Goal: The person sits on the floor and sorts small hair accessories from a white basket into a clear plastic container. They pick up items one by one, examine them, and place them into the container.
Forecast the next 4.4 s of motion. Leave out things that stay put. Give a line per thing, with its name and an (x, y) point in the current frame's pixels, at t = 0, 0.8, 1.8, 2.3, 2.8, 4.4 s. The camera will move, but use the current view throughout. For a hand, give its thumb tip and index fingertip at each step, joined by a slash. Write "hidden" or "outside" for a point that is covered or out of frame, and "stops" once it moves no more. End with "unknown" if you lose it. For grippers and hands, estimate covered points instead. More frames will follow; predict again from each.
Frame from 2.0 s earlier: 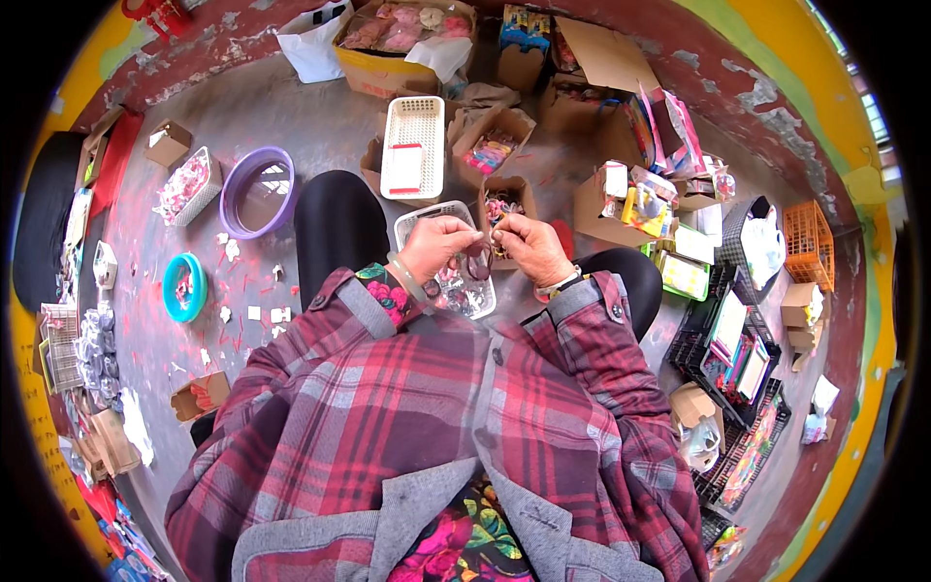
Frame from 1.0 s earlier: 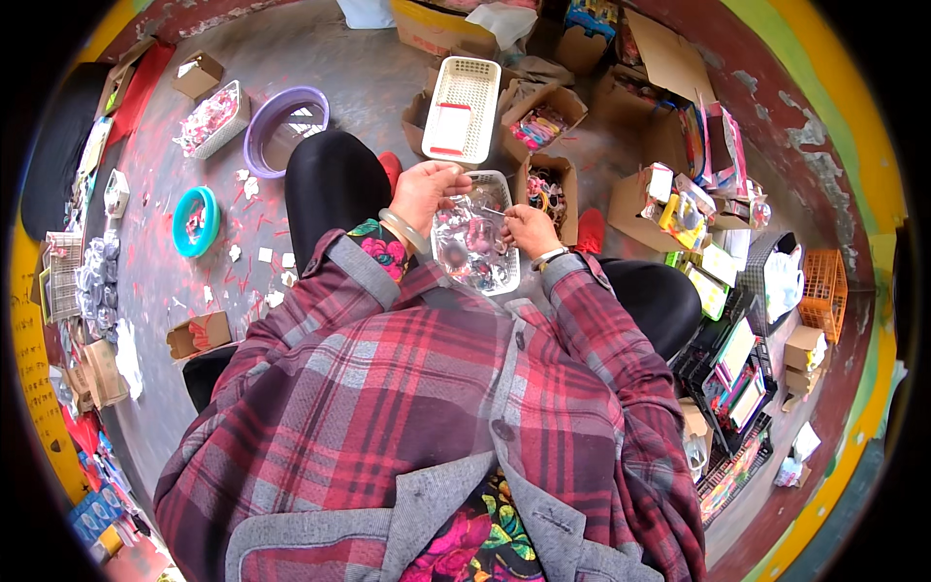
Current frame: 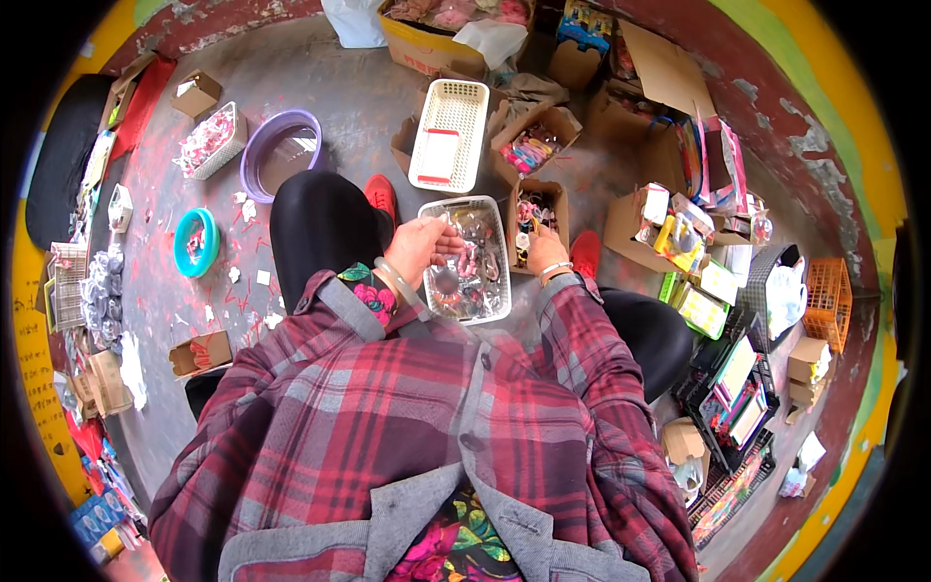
pink hair ties with charm: hidden (533, 209) (567, 200) (564, 219) (565, 210) hidden
left hand: (442, 219)/(451, 233) (439, 223)/(449, 239) (455, 228)/(461, 240) (440, 189)/(439, 191) (444, 176)/(433, 171) (444, 164)/(442, 164)
right hand: (534, 245)/(534, 239) (532, 206)/(537, 201) (575, 167)/(563, 173) (560, 188)/(555, 180) (565, 181)/(557, 173) unknown

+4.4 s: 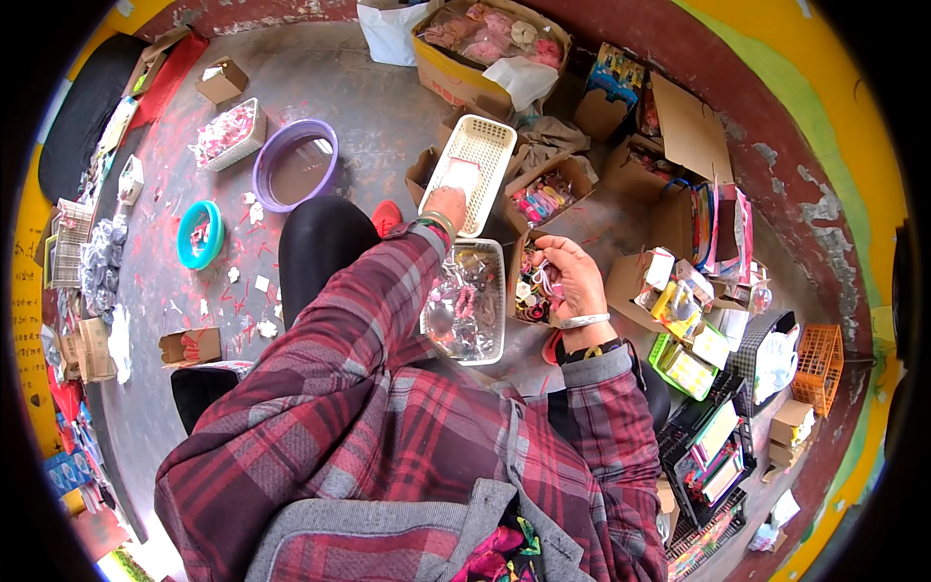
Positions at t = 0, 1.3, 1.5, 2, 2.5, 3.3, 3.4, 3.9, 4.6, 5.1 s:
pink hair ties with charm: hidden (550, 284) (562, 282) (562, 280) (563, 279) hidden hidden hidden hidden (591, 269)
small clear self-seal bag: (460, 178) (463, 177) (471, 173) (514, 269) (533, 240) (529, 255) (529, 255) (529, 256) (526, 252) (526, 234)
thin red peel-off strip: hidden hidden hidden hidden (532, 217) (531, 237) (531, 237) hidden hidden (528, 223)
left hand: (457, 202)/(455, 201) (454, 161)/(452, 165) (486, 166)/(484, 166) (512, 254)/(513, 252) (519, 212)/(523, 215) (524, 236)/(528, 236) (522, 234)/(528, 235) (522, 237)/(526, 235) (517, 241)/(517, 240) (519, 238)/(516, 235)

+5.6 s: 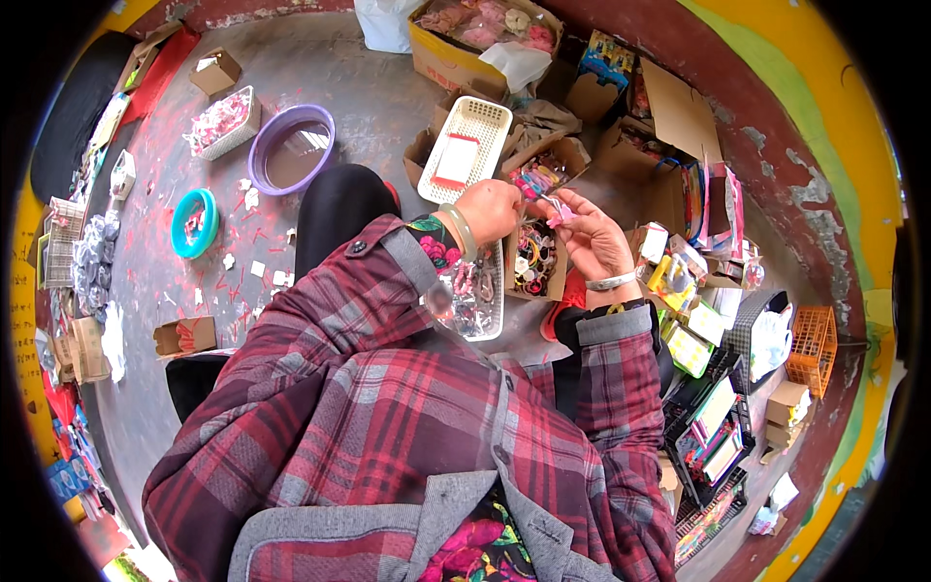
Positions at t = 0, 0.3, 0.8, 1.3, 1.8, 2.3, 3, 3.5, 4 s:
pink hair ties with charm: (560, 212) (562, 201) (555, 210) (580, 199) (563, 201) (545, 219) (540, 222) (553, 223) (549, 234)
small clear self-seal bag: (524, 204) (523, 204) (523, 204) (523, 204) (525, 205) (528, 220) (530, 232) (534, 239) (538, 242)
right hand: (569, 210)/(561, 194) (579, 205)/(571, 194) (581, 206)/(567, 198) (602, 197)/(596, 185) (571, 207)/(570, 184) (554, 222)/(545, 208) (543, 225)/(547, 216) (545, 232)/(553, 218) (542, 237)/(555, 228)

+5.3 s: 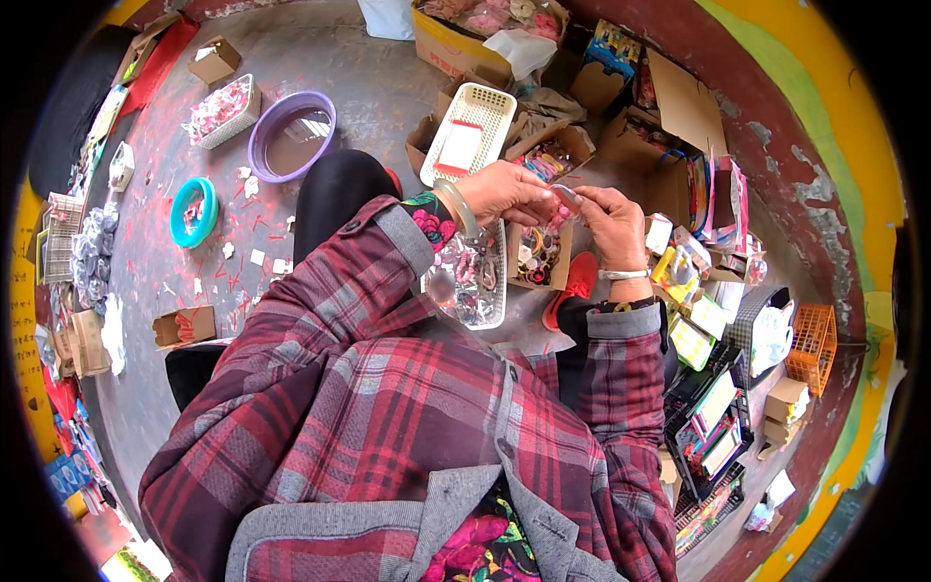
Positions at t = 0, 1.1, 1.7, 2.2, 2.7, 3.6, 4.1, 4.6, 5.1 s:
pink hair ties with charm: (563, 202) (568, 203) (569, 211) (561, 225) (559, 223) (547, 210) (549, 175) (546, 185) (544, 200)
small clear self-seal bag: (545, 212) (544, 215) (545, 222) (543, 235) (542, 233) (541, 213) (544, 174) (543, 186) (543, 197)
thin red peel-off strip: hidden hidden hidden hidden hidden (556, 190) (552, 154) (555, 160) (559, 175)
left hand: (552, 194)/(557, 200) (551, 193)/(556, 203) (551, 204)/(556, 207) (551, 221)/(553, 226) (553, 212)/(553, 219) (552, 189)/(555, 194) (543, 155)/(554, 153) (546, 156)/(555, 159) (553, 170)/(560, 176)
right hand: (584, 201)/(581, 192) (558, 208)/(560, 200) (556, 218)/(558, 215) (546, 232)/(552, 228) (549, 228)/(554, 221) (567, 216)/(571, 199) (604, 185)/(599, 184) (572, 194)/(578, 185) (568, 196)/(568, 188)

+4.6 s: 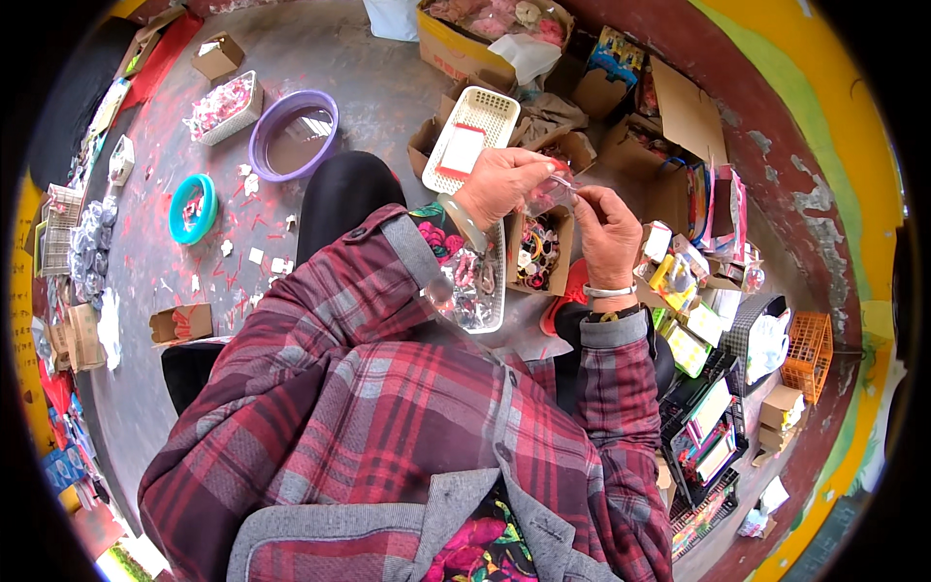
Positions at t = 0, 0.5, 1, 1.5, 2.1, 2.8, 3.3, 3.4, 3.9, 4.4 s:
pink hair ties with charm: (550, 192) (547, 207) (541, 203) (536, 209) (540, 208) (544, 216) (550, 215) (548, 213) (539, 205) (530, 196)
small clear self-seal bag: (547, 194) (547, 204) (542, 200) (539, 206) (548, 200) (554, 207) (552, 212) (554, 215) (555, 220) (535, 191)
thin red peel-off strip: (560, 167) (563, 183) (557, 179) (557, 180) (561, 174) (570, 179) (565, 188) (566, 192) (567, 198) (587, 195)
left hand: (551, 164)/(560, 167) (557, 178)/(564, 184) (549, 174)/(555, 182) (549, 176)/(555, 186) (540, 166)/(547, 175) (552, 181)/(558, 182) (560, 191)/(569, 194) (560, 198)/(570, 199) (558, 206)/(561, 204) (540, 174)/(544, 177)
right hand: (575, 202)/(581, 193) (571, 203)/(571, 196) (575, 205)/(584, 211) (552, 215)/(553, 200) (581, 194)/(592, 185) (596, 191)/(587, 191) (573, 199)/(576, 192) (572, 201)/(575, 194) (576, 202)/(576, 199) (613, 199)/(609, 195)

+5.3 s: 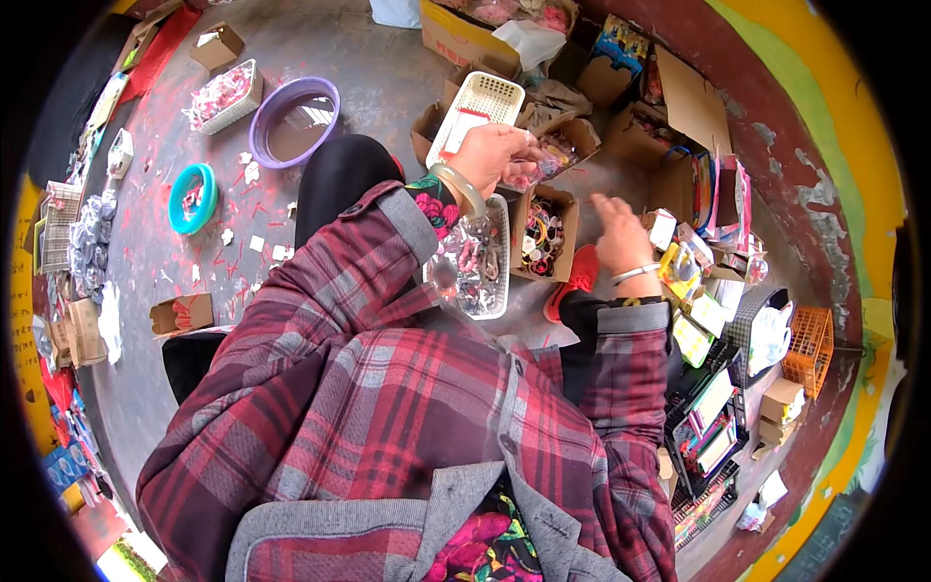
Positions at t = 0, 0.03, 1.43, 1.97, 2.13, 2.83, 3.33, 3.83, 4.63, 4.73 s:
pink hair ties with charm: (524, 175) (522, 175) (560, 231) (562, 241) (560, 242) (557, 239) (562, 215) (567, 214) (554, 226) (555, 227)
small clear self-seal bag: (528, 170) (526, 171) (563, 220) (565, 226) (562, 228) (559, 227) (565, 209) (571, 208) (555, 220) (557, 221)
left hand: (527, 139)/(533, 145) (527, 139)/(533, 146) (558, 180)/(563, 181) (556, 185)/(564, 186) (553, 184)/(563, 185) (551, 185)/(559, 189) (561, 187)/(565, 188) (557, 188)/(568, 183) (547, 197)/(551, 196) (545, 193)/(548, 192)
right hand: (606, 226)/(601, 204) (614, 220)/(610, 195) (591, 200)/(587, 193) (591, 202)/(586, 187) (594, 205)/(588, 190) (593, 207)/(579, 197) (589, 199)/(582, 188) (597, 199)/(591, 191) (580, 207)/(576, 201) (584, 205)/(581, 199)

